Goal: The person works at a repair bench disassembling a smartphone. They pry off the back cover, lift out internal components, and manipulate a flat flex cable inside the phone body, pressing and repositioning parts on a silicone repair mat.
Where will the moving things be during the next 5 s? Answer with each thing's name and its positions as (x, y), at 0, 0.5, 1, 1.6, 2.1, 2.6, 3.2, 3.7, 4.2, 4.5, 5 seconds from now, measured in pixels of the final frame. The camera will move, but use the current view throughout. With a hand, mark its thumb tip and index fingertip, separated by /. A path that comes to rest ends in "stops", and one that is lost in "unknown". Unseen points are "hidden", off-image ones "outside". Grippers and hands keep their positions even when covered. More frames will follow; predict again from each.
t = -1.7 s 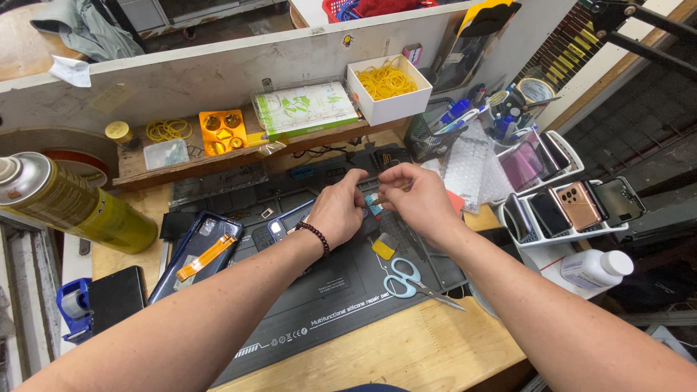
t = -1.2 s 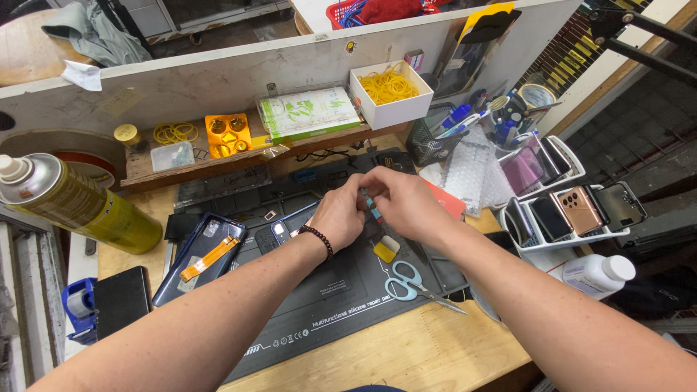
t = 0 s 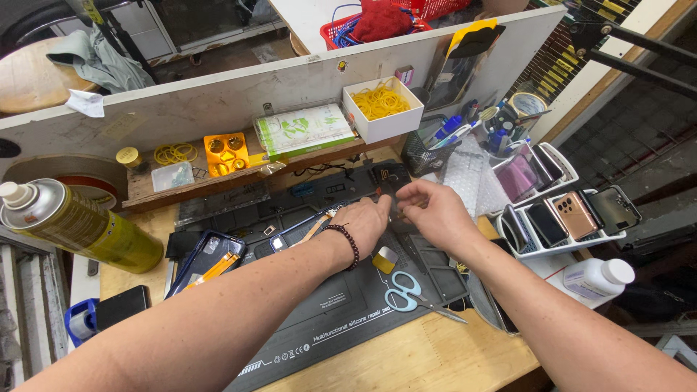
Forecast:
small brass precision screwdriver: (394, 204) (400, 211) (405, 215) (367, 214) (360, 207) (317, 225) (297, 242) hidden hidden hidden hidden
opened blue smartphone body with exposed flex cable: (307, 230) (307, 230) (307, 230) (311, 237) (300, 248) (294, 250) (289, 248) (298, 246) (303, 237) (307, 237) (311, 234)
left hand: (370, 225)/(377, 209) (331, 195)/(336, 175) (315, 194)/(323, 180) (303, 244)/(287, 219) (316, 267)/(291, 232) (309, 277)/(279, 230) (309, 272)/(282, 227) stops
right hand: (405, 209)/(399, 197) (410, 209)/(405, 198) (410, 209)/(408, 200) (373, 211)/(370, 202) (368, 206)/(367, 193) (321, 217)/(318, 204) (297, 232)/(294, 221) (282, 242)/(287, 234) (281, 238)/(287, 230) (279, 250)/(283, 233) (279, 247)/(278, 233)

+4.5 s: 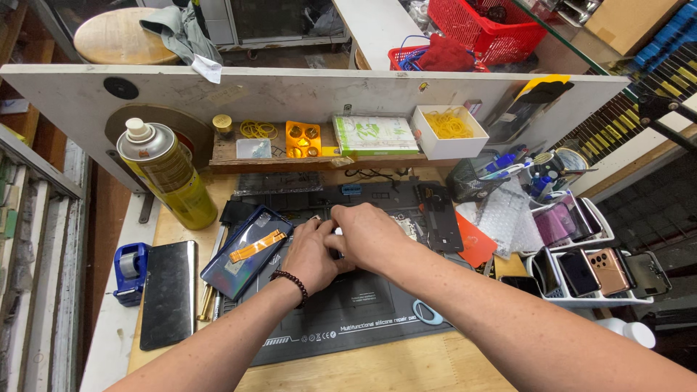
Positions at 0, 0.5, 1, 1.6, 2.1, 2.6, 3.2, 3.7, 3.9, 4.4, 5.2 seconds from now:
small brass precision screwdriver: hidden hidden hidden (361, 236) (382, 240) (381, 242) (382, 246) (383, 246) (382, 238) (353, 232) hidden
left hand: (353, 268)/(337, 222) (354, 267)/(337, 226) (352, 270)/(333, 226) (337, 248)/(344, 217) (337, 254)/(352, 231) (333, 228)/(332, 209) (359, 202)/(356, 187) (352, 198)/(356, 190) (342, 204)/(344, 197) (354, 267)/(334, 225) (352, 269)/(344, 233)
right hand: (335, 240)/(340, 226) (337, 238)/(337, 225) (346, 232)/(336, 219) (371, 223)/(370, 209) (396, 231)/(391, 224) (395, 233)/(391, 226) (394, 236)/(391, 231) (396, 237)/(392, 232) (395, 228)/(393, 220) (359, 222)/(359, 209) (341, 229)/(328, 215)

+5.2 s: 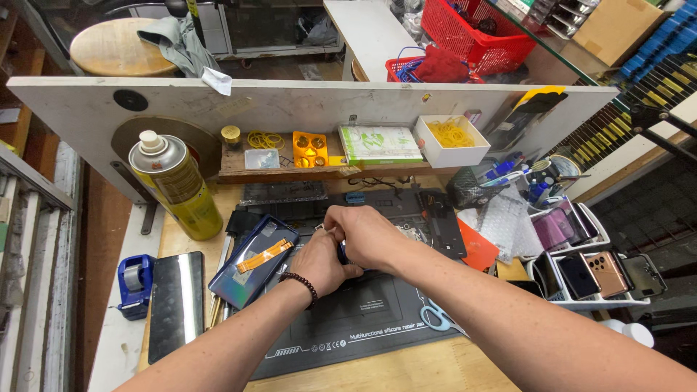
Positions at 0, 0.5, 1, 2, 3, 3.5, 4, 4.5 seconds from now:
small brass precision screwdriver: hidden hidden hidden (379, 232) (396, 226) (371, 227) (362, 231) hidden
left hand: (360, 275)/(351, 240) (351, 256)/(344, 239) (351, 257)/(338, 234) (350, 239)/(352, 225) (342, 218)/(341, 207) (359, 286)/(341, 234) (358, 280)/(339, 237) (357, 279)/(338, 236)
right hand: (349, 236)/(335, 222) (341, 229)/(331, 222) (343, 225)/(330, 217) (392, 222)/(389, 209) (404, 219)/(402, 207) (375, 217)/(371, 208) (366, 220)/(359, 210) (364, 222)/(356, 208)

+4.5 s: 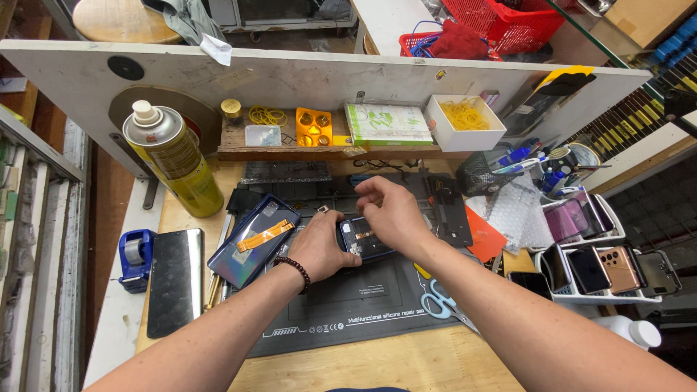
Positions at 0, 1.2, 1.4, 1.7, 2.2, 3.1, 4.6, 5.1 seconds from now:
small brass precision screwdriver: hidden hidden hidden hidden hidden (379, 217) (390, 219) (410, 231)
left hand: (358, 264)/(341, 219) (358, 264)/(342, 225) (357, 264)/(341, 225) (359, 264)/(343, 225) (359, 264)/(343, 220) (342, 223)/(351, 199) (352, 200)/(354, 188) (366, 186)/(370, 184)
right hand: (368, 205)/(360, 191) (346, 208)/(347, 203) (343, 208)/(328, 196) (346, 208)/(333, 196) (356, 197)/(346, 185) (391, 209)/(391, 198) (404, 215)/(403, 209) (422, 225)/(421, 220)

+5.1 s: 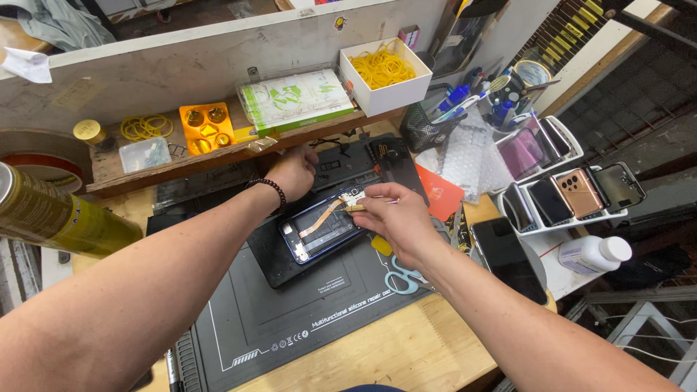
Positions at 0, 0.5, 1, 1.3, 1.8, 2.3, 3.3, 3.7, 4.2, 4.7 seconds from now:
small brass precision screwdriver: (355, 208) (321, 218) (306, 223) (306, 223) (294, 230) hidden hidden hidden (304, 224) (346, 208)
left hand: (308, 164)/(313, 160) (290, 232)/(275, 205) (307, 255)/(281, 203) (303, 256)/(280, 204) (303, 257)/(281, 205) (303, 254)/(289, 227) (293, 239)/(288, 225) (302, 258)/(282, 209) (291, 254)/(281, 234) (297, 191)/(297, 189)
right hand: (365, 198)/(365, 192) (332, 207)/(330, 196) (310, 212)/(308, 200) (311, 222)/(308, 208) (297, 227)/(292, 216) (269, 248)/(259, 230) (272, 238)/(252, 237) (293, 225)/(276, 213) (313, 218)/(305, 196) (353, 196)/(352, 182)

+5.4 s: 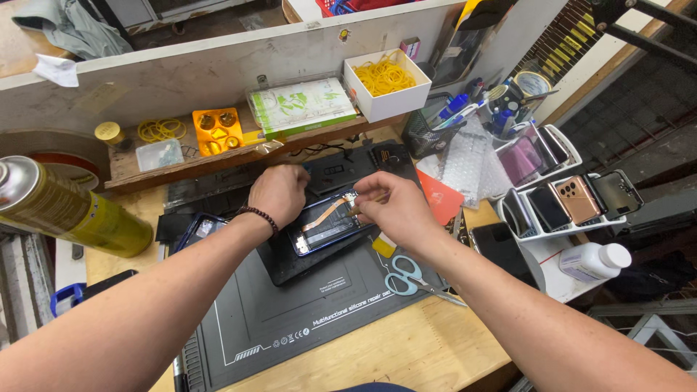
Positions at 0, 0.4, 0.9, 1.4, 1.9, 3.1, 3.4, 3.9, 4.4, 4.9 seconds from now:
small brass precision screwdriver: (355, 210) (321, 231) (310, 226) hidden hidden hidden hidden hidden hidden (318, 226)
left hand: (300, 184)/(306, 181) (306, 257)/(291, 196) (307, 258)/(288, 205) (309, 258)/(290, 207) (311, 256)/(289, 206) (308, 259)/(295, 214) (307, 257)/(295, 220) (308, 259)/(292, 212) (308, 258)/(291, 209) (305, 255)/(294, 232)
right hand: (362, 204)/(357, 190) (328, 228)/(320, 214) (317, 230)/(307, 216) (296, 240)/(294, 227) (299, 256)/(292, 229) (293, 234)/(278, 227) (289, 232)/(272, 230) (300, 225)/(284, 218) (300, 227)/(291, 215) (321, 216)/(317, 202)

